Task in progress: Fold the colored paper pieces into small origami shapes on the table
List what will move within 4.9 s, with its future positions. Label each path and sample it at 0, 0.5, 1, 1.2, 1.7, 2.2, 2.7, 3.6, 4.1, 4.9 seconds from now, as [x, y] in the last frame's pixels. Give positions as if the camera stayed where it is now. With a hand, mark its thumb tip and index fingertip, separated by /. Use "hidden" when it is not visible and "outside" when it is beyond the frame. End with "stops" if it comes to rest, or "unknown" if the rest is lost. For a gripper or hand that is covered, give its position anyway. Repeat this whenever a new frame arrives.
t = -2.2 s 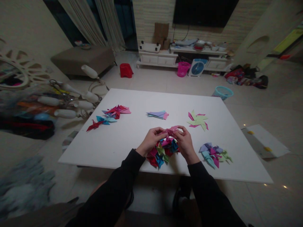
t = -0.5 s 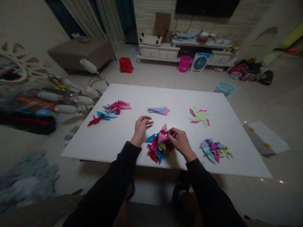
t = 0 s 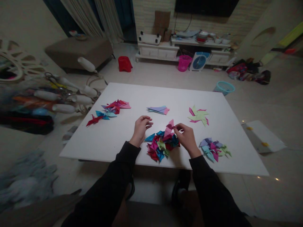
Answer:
light pink origami crane: [169, 129] [204, 134] [217, 131] [220, 135] [222, 140] stops
magenta origami crane: [168, 136] [168, 136] [173, 136] [175, 134] [181, 135] [189, 129] [246, 144] [231, 147] stops
left hand: [151, 120]/[150, 119] [166, 135]/[169, 134] [168, 135]/[171, 134] [169, 133]/[172, 133] [175, 136]/[179, 135] [166, 128]/[171, 127] [159, 123]/[163, 121] [146, 126]/[149, 124] [124, 124]/[121, 116] [123, 127]/[122, 123]
right hand: [175, 128]/[174, 130] [209, 132]/[210, 133] [223, 132]/[223, 134] [227, 136]/[228, 138] [192, 129]/[191, 128] [193, 128]/[193, 129] [247, 144]/[248, 145] [184, 131]/[182, 130] [173, 128]/[173, 129] [173, 127]/[172, 129]

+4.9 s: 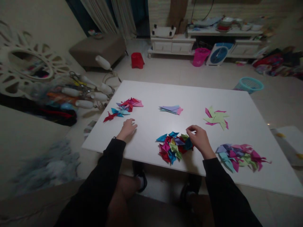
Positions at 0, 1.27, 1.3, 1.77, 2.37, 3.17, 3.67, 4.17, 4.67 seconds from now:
red origami crane: [110, 117] [110, 117] [110, 117] [109, 116] [145, 106] [170, 131] [169, 133] [183, 128] [259, 165]
left hand: [135, 125]/[135, 121] [116, 120]/[111, 116] [116, 120]/[112, 116] [116, 120]/[113, 117] [144, 117]/[141, 108] [167, 131]/[167, 129] [167, 132]/[163, 129] [166, 130]/[163, 127] [169, 130]/[168, 128]
right hand: [187, 130]/[186, 132] [186, 130]/[185, 131] [186, 130]/[185, 131] [186, 129]/[185, 131] [182, 129]/[180, 130] [173, 132]/[173, 132] [171, 134]/[172, 133] [186, 128]/[186, 128] [266, 167]/[265, 166]

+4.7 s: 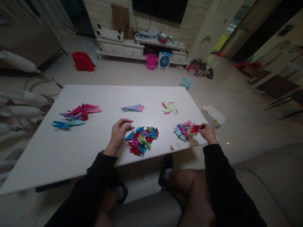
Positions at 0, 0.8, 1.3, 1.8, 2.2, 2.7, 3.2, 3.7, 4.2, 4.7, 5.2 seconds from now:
red origami crane: [195, 129] [193, 136] stops
blue origami crane: [61, 125] [61, 125] [61, 125] [61, 125] [60, 116] [132, 120] [132, 122] [136, 125] [137, 124] [135, 124] [134, 126]
left hand: [131, 124]/[130, 122] [120, 123]/[120, 122] [82, 126]/[74, 126] [60, 125]/[65, 126] [60, 120]/[62, 117] [126, 119]/[126, 120] [132, 126]/[129, 122] [133, 129]/[130, 122] [131, 124]/[129, 122] [133, 127]/[131, 124] [132, 127]/[131, 125]
right hand: [198, 129]/[198, 129] [161, 128]/[158, 125] [129, 132]/[125, 130] [136, 128]/[133, 127] [140, 126]/[137, 126] [145, 116]/[144, 116] [141, 119]/[142, 118] [137, 124]/[137, 117] [137, 122]/[138, 115] [136, 125]/[135, 118] [135, 127]/[133, 119]

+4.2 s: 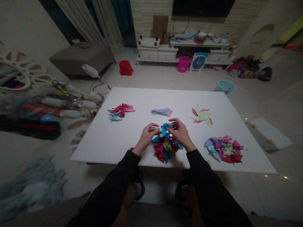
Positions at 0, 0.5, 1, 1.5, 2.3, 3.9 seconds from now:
blue origami crane: [165, 130] [163, 129] [162, 130] [162, 130] [161, 130] [215, 135]
left hand: [161, 129]/[159, 127] [162, 133]/[160, 129] [161, 133]/[160, 130] [160, 132]/[160, 128] [159, 131]/[161, 131] [155, 134]/[159, 132]
right hand: [167, 128]/[168, 121] [165, 132]/[165, 124] [164, 133]/[163, 125] [165, 130]/[164, 125] [164, 131]/[164, 124] [221, 133]/[225, 132]

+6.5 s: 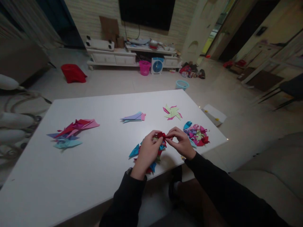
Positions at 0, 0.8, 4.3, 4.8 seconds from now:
red origami crane: [161, 136] [198, 126] hidden hidden
left hand: [164, 137]/[164, 134] [158, 138]/[158, 136] [72, 168]/[107, 147] [73, 167]/[110, 147]
right hand: [166, 140]/[164, 139] [198, 128]/[198, 127] [71, 143]/[71, 138] [72, 143]/[75, 137]

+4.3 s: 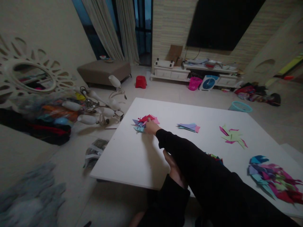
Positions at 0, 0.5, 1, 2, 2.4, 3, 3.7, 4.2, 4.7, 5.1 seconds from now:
magenta origami crane: hidden [145, 123] [159, 113] [230, 182] [229, 185] [231, 178] hidden hidden hidden hidden
stack of red and pink folded papers: [151, 119] [151, 119] [151, 119] [151, 119] [151, 119] [151, 119] [151, 119] [151, 119] [151, 120] [162, 125]
left hand: [168, 148]/[182, 143] [168, 147]/[185, 144] [200, 143]/[209, 145] [220, 147]/[220, 148] [220, 149]/[221, 151] [214, 147]/[216, 149] [220, 147]/[224, 149] [196, 135]/[198, 130] [190, 134]/[192, 129] [198, 141]/[202, 140]
right hand: [146, 129]/[145, 125] [146, 129]/[146, 125] [159, 118]/[157, 117] [232, 188]/[227, 189] [235, 185]/[238, 190] [228, 184]/[229, 188] [212, 165]/[208, 163] [162, 142]/[157, 137] [148, 127]/[142, 125] [165, 122]/[166, 121]

